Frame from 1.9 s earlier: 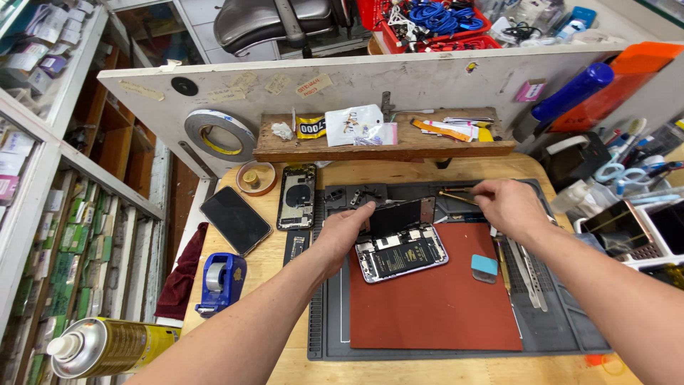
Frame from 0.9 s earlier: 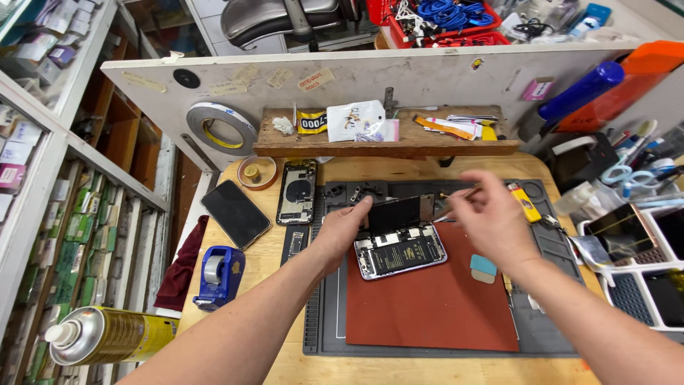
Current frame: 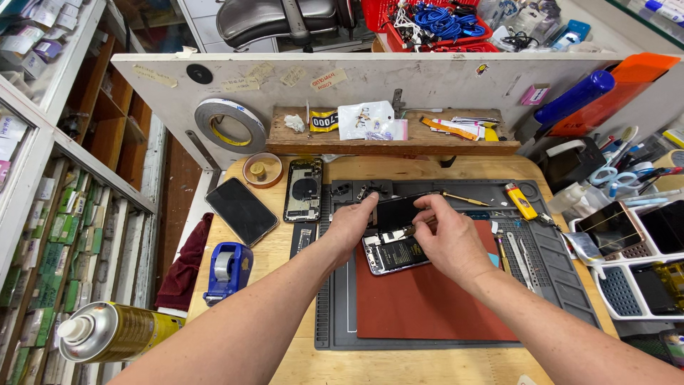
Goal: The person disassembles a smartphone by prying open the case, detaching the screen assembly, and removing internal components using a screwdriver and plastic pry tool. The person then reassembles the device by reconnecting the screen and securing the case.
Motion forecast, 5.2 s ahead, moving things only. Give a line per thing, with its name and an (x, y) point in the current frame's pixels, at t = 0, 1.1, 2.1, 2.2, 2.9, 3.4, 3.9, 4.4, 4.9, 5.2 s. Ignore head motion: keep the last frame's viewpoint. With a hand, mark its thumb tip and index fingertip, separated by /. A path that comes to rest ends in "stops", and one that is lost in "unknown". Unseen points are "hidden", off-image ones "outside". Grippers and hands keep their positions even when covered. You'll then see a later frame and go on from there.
slim copper-coloured screwdriver: (419, 222) (399, 220) (413, 218) (418, 218) (484, 186) (484, 191) (473, 189) (529, 226) (455, 234) (440, 236)
gold-handled pry tool: (466, 199) (466, 199) (466, 199) (466, 199) (466, 199) (466, 199) (463, 195) (516, 227) (521, 238) (521, 238)
right hand: (420, 224)/(419, 207) (401, 220)/(392, 215) (416, 222)/(405, 210) (420, 220)/(412, 207) (488, 184)/(490, 183) (489, 204)/(469, 189) (467, 201)/(468, 193) (519, 234)/(528, 230) (450, 240)/(445, 231) (437, 240)/(436, 236)

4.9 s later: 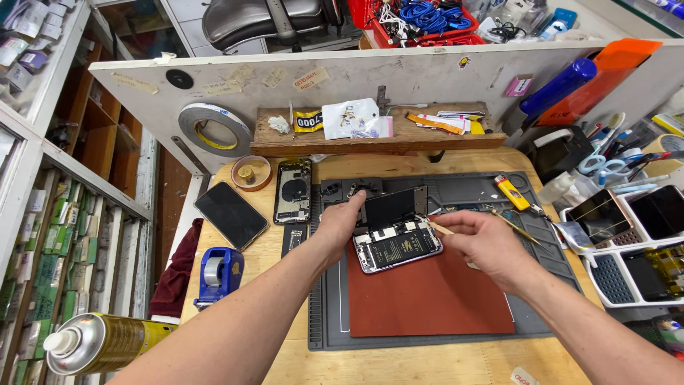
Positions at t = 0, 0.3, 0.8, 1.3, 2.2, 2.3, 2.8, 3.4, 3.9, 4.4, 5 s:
opened smartphone with raised screen: (395, 232) (394, 231) (393, 232) (392, 232) (387, 234) (383, 234) (387, 234) (387, 232) (382, 233) (381, 232) (394, 232)
slim copper-coloured screwdriver: (441, 228) (428, 231) (417, 223) (416, 223) (395, 214) (395, 214) (397, 215) (399, 216) (395, 217) (410, 216) (428, 215)
left hand: (364, 195)/(355, 207) (362, 196)/(357, 206) (363, 194)/(358, 206) (362, 195)/(357, 207) (362, 195)/(363, 208) (362, 195)/(364, 208) (362, 195)/(362, 209) (360, 192)/(364, 210) (350, 190)/(355, 208) (352, 190)/(361, 209) (354, 194)/(352, 208)
right hand: (439, 234)/(434, 225) (426, 235)/(425, 231) (409, 226)/(414, 225) (408, 227)/(413, 227) (398, 219)/(399, 211) (395, 220)/(394, 213) (391, 212)/(397, 203) (392, 218)/(392, 209) (394, 216)/(387, 208) (394, 218)/(397, 214) (420, 221)/(419, 212)

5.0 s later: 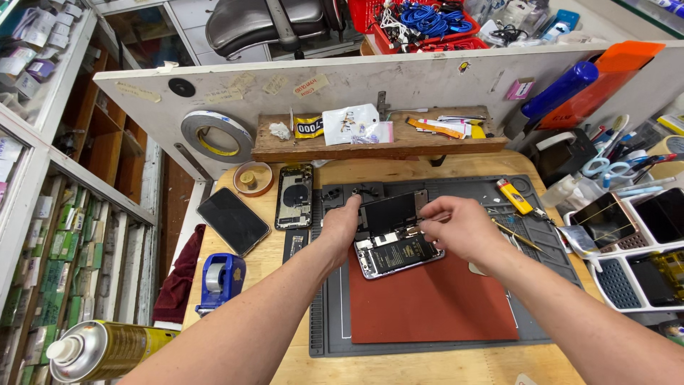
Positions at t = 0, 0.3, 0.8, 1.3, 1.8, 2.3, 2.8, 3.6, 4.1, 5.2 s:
opened smartphone with raised screen: (397, 237) (397, 238) (397, 237) (395, 236) (396, 237) (391, 239) (385, 238) (385, 240) (376, 246) (375, 245)
slim copper-coloured screwdriver: (430, 221) (451, 214) (470, 195) (464, 200) (460, 200) (414, 228) (401, 225) (397, 227) hidden hidden
left hand: (356, 200)/(354, 214) (357, 200)/(356, 215) (356, 198)/(359, 214) (355, 198)/(357, 215) (354, 193)/(354, 213) (367, 218)/(372, 213) (366, 218)/(372, 210) (365, 220)/(371, 212) (359, 199)/(371, 208) (356, 200)/(368, 207)
right hand: (421, 227)/(421, 218) (468, 209)/(465, 209) (473, 196)/(475, 195) (477, 208)/(450, 186) (466, 210)/(462, 202) (407, 236)/(406, 235) (391, 229)/(395, 229) (392, 227)/(394, 228) (365, 221)/(376, 210) (371, 220)/(356, 215)

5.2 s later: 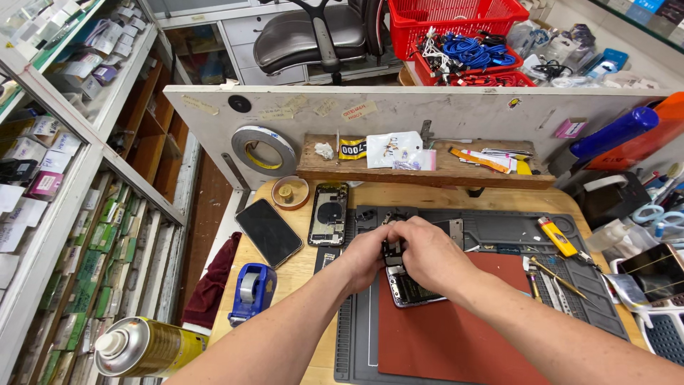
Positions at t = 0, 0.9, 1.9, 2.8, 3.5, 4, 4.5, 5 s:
opened smartphone with raised screen: (408, 273) (428, 267) (429, 267) (430, 265) (430, 268) (429, 267) (422, 267) (417, 267)
slim copper-coloured screwdriver: hidden (447, 245) (506, 236) hidden (485, 234) (450, 255) (439, 256) (430, 259)
left hand: (393, 225)/(404, 233) (402, 240)/(406, 240) (399, 246)/(404, 245) stops
right hand: (409, 247)/(393, 240) (444, 251)/(439, 241) (514, 245)/(517, 234) (512, 248)/(496, 220) (492, 241)/(489, 234) (446, 251)/(452, 251) (439, 263)/(435, 258) (433, 265)/(427, 254)

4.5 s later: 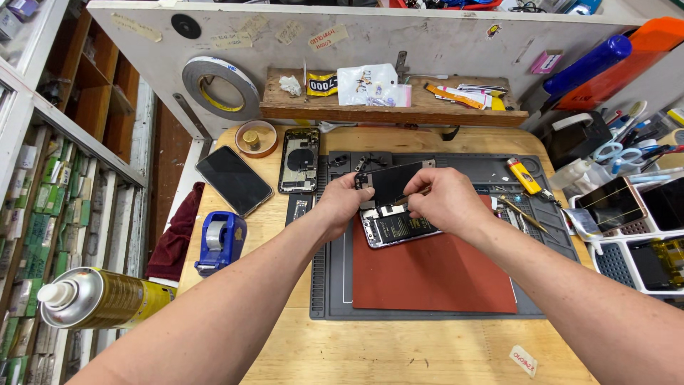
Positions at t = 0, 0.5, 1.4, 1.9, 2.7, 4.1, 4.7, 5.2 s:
opened smartphone with raised screen: (397, 209) (392, 208) (389, 213) (383, 217) (386, 211) (396, 207) stops
slim copper-coloured screwdriver: (414, 195) (405, 199) (393, 195) hidden hidden (419, 207) stops
left hand: (374, 189)/(379, 184) (372, 189)/(377, 186) (371, 192)/(375, 189) (370, 193)/(372, 190) (366, 167)/(376, 180) (374, 167)/(381, 177) stops
right hand: (414, 201)/(410, 197) (408, 203)/(402, 194) (398, 197)/(393, 187) (377, 194)/(368, 187) (390, 199)/(388, 195) (408, 207)/(410, 209) stops

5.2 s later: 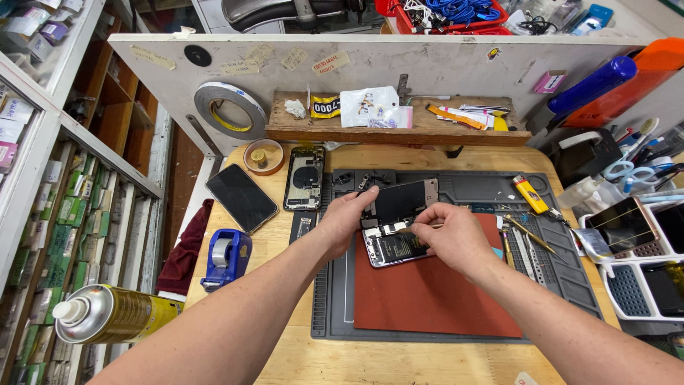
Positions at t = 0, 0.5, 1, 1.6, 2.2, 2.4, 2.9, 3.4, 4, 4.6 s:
slim copper-coloured screwdriver: (423, 227) hidden hidden (445, 206) (489, 194) (485, 196) (481, 196) (477, 196) (413, 237) (406, 219)
left hand: (375, 189)/(382, 200) (374, 187)/(381, 198) (372, 189)/(378, 198) (375, 189)/(381, 198) (374, 190)/(381, 199) (376, 189)/(382, 199) (375, 188)/(382, 199) (375, 190)/(382, 200) (373, 213)/(383, 203) (373, 212)/(381, 199)
right hand: (414, 227)/(416, 230) (404, 221)/(397, 221) (401, 222)/(390, 216) (450, 206)/(448, 200) (495, 199)/(501, 196) (490, 204)/(488, 186) (486, 206)/(471, 183) (485, 206)/(479, 200) (422, 244)/(410, 223) (403, 232)/(406, 216)

